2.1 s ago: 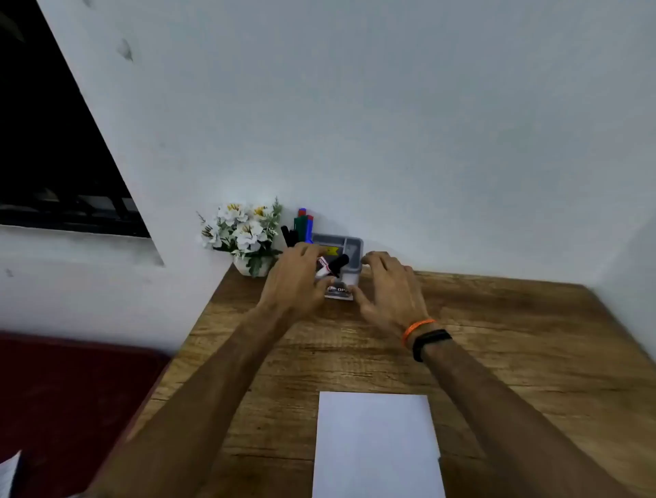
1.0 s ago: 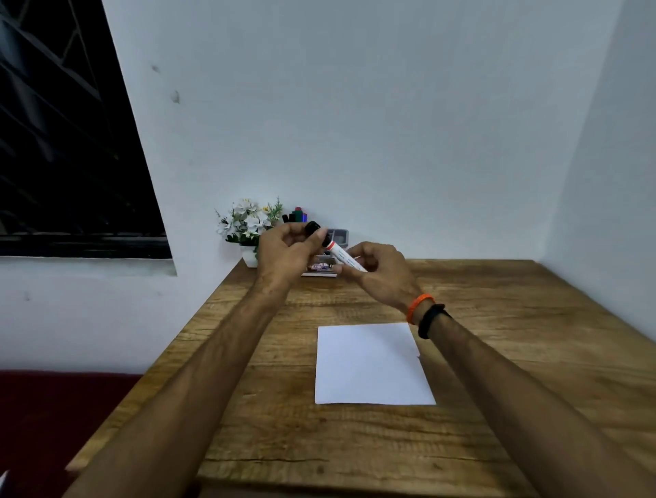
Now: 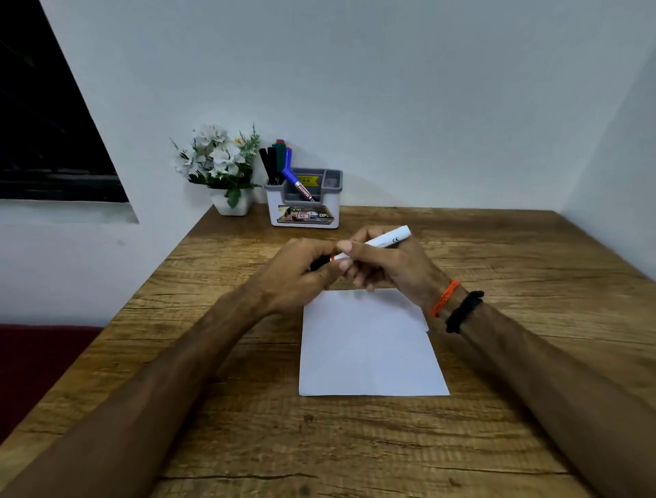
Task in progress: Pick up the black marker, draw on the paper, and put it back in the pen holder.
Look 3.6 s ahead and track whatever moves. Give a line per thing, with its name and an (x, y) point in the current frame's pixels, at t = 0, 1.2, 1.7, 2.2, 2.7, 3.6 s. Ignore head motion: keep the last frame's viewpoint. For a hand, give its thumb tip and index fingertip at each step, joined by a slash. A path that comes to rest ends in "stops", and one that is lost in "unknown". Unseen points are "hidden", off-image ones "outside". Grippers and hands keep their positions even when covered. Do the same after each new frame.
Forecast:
white-barrelled black marker: (361, 247) (406, 229) (388, 242) (374, 259) (344, 281) (328, 311)
white sheet of paper: (368, 342) (368, 342) (372, 335) (345, 349) (346, 357) (346, 357)
thick black marker cap: (320, 263) (300, 265) (296, 274) (292, 282) (284, 290) (282, 288)
left hand: (350, 259)/(349, 276) (338, 293)/(344, 275) (350, 339)/(339, 300) (314, 307)/(338, 296) (315, 313)/(321, 310) (309, 301)/(329, 289)
right hand: (341, 245)/(347, 256) (383, 217)/(394, 229) (362, 229)/(373, 240) (351, 250)/(358, 258) (317, 280)/(302, 288) (290, 328)/(286, 325)

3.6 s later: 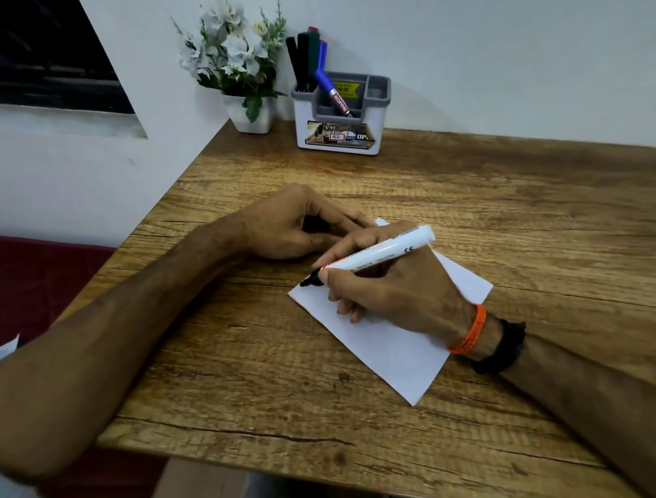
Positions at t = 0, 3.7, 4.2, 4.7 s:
white-barrelled black marker: (371, 256) (361, 275) (369, 258) (422, 199)
thick black marker cap: (313, 223) (311, 221) (310, 219) (302, 187)
left hand: (344, 240)/(368, 229) (350, 248)/(362, 228) (346, 240)/(361, 221) (324, 198)/(328, 187)
right hand: (323, 272)/(319, 268) (307, 300)/(302, 293) (320, 271)/(312, 268) (370, 201)/(377, 196)

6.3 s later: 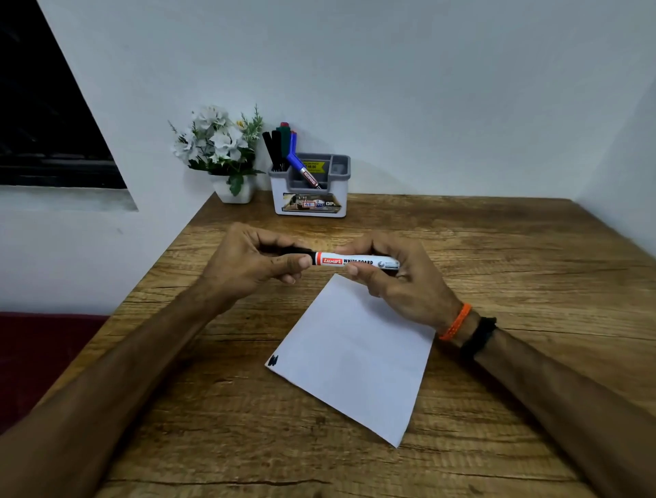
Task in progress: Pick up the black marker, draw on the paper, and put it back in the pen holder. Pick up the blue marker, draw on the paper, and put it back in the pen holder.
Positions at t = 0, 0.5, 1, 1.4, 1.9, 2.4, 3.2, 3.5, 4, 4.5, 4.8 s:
white-barrelled black marker: (343, 261) (339, 256) (333, 234) (346, 196) (330, 125) (324, 161) stops
blue marker with black and silver barrel: (305, 174) (305, 174) (305, 174) (305, 174) (305, 174) (305, 174) (304, 167) (312, 137) (340, 255) (348, 228) (345, 240)
thick black marker cap: (297, 254) (294, 245) (328, 185) (352, 156) (339, 95) (335, 145) (332, 151) stops
blue marker cap: (295, 161) (295, 161) (295, 161) (295, 161) (295, 161) (295, 161) (295, 156) (312, 97) (306, 229) (303, 246) (302, 257)
left hand: (308, 261)/(312, 245) (309, 254)/(310, 238) (346, 206)/(304, 160) (310, 228)/(287, 215) (307, 245)/(289, 226) (307, 245)/(288, 226) (308, 244)/(289, 227) (307, 243)/(289, 224) (307, 214)/(308, 203) (326, 242)/(325, 256) (333, 250)/(329, 259)
right hand: (348, 263)/(341, 251) (341, 261)/(335, 245) (323, 260)/(328, 152) (332, 217)/(345, 130) (328, 134)/(341, 72) (328, 156)/(330, 134) (302, 168)/(309, 158) (308, 124)/(315, 116) (321, 244)/(315, 242) (339, 222)/(340, 231) (321, 234)/(329, 245)

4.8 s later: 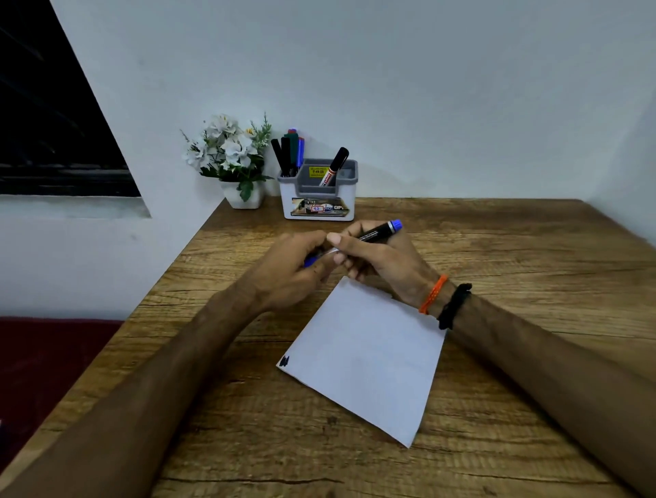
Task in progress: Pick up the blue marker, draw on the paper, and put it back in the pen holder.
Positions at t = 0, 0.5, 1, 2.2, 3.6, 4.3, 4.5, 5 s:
blue marker with black and silver barrel: (354, 242) (356, 244) (371, 237) (349, 299) (343, 314) stops
blue marker cap: (312, 260) (311, 260) (298, 256) (302, 280) stops
left hand: (342, 253)/(338, 261) (349, 251)/(355, 264) (350, 276)/(337, 248) (324, 307)/(344, 295) (334, 308)/(348, 294) (335, 309)/(348, 294) (331, 308)/(348, 293) (337, 310)/(354, 293)
right hand: (330, 237)/(339, 247) (333, 242)/(342, 250) (347, 234)/(350, 238) (311, 315)/(305, 314) (306, 334)/(301, 335) (305, 336)/(301, 339) (306, 333)/(304, 338) (310, 333)/(304, 335)

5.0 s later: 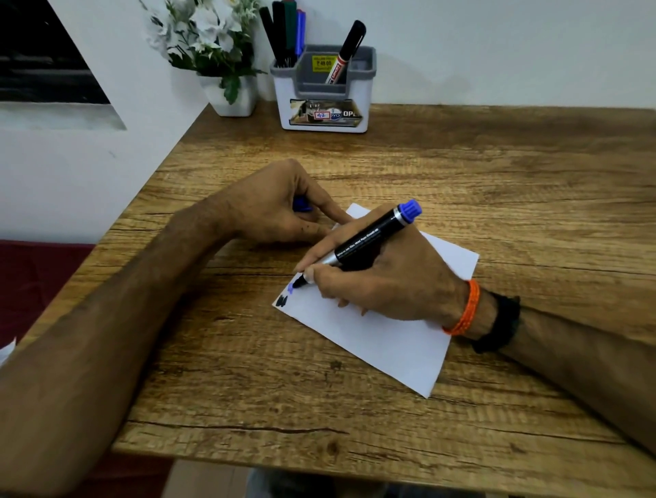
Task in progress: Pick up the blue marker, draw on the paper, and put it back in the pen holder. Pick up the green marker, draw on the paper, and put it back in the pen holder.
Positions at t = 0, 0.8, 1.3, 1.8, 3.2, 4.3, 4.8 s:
blue marker with black and silver barrel: (358, 243) (402, 179) (413, 156) (385, 156) (351, 132) (341, 20) (341, 20)
blue marker cap: (300, 204) (300, 177) (314, 165) (318, 158) (344, 80) (351, 22) (351, 22)
left hand: (345, 240)/(366, 220) (326, 194)/(344, 168) (324, 172)/(330, 158) (329, 165)/(333, 148) (335, 101)/(304, 57) (314, 166)/(291, 144) (312, 165)/(290, 143)
right hand: (311, 266)/(303, 268) (342, 192)/(345, 189) (388, 146)/(371, 155) (388, 150)/(374, 151) (341, 159)/(345, 11) (345, 39)/outside (285, 38)/(296, 29)

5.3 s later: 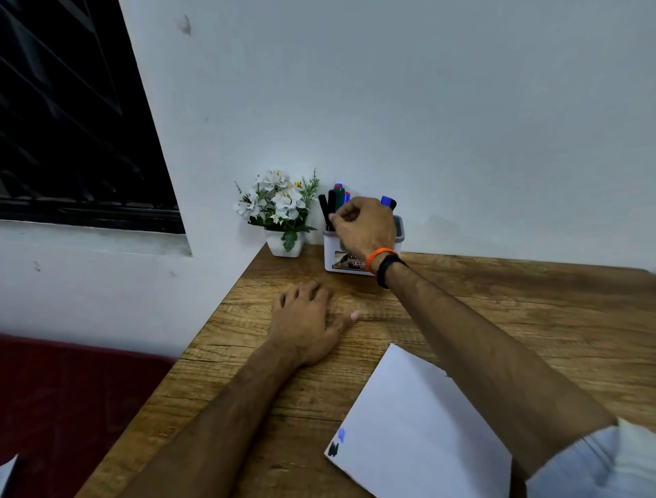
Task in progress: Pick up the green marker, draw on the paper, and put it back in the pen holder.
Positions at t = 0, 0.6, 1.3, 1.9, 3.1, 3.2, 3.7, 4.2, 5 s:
thin black marker with green end: (332, 208) (329, 215) (364, 234) (379, 308) (403, 310) (410, 307) (426, 311) (415, 363) (412, 378)
slim black marker cap: (332, 199) (327, 203) (365, 193) (352, 290) (362, 320) (357, 322) (343, 330) (347, 342) (345, 344)
left hand: (355, 309)/(332, 286) (356, 308)/(332, 288) (357, 290)/(337, 272) (355, 288)/(354, 283) (395, 319)/(396, 328) (397, 317)/(398, 326) (384, 359)/(387, 341) (367, 365)/(392, 366) (369, 377)/(389, 360)
right hand: (331, 213)/(336, 215) (318, 217)/(332, 217) (358, 217)/(357, 223) (383, 324)/(384, 315) (382, 307)/(393, 320) (385, 304)/(396, 316) (394, 307)/(403, 310) (370, 384)/(361, 383) (367, 404)/(361, 410)

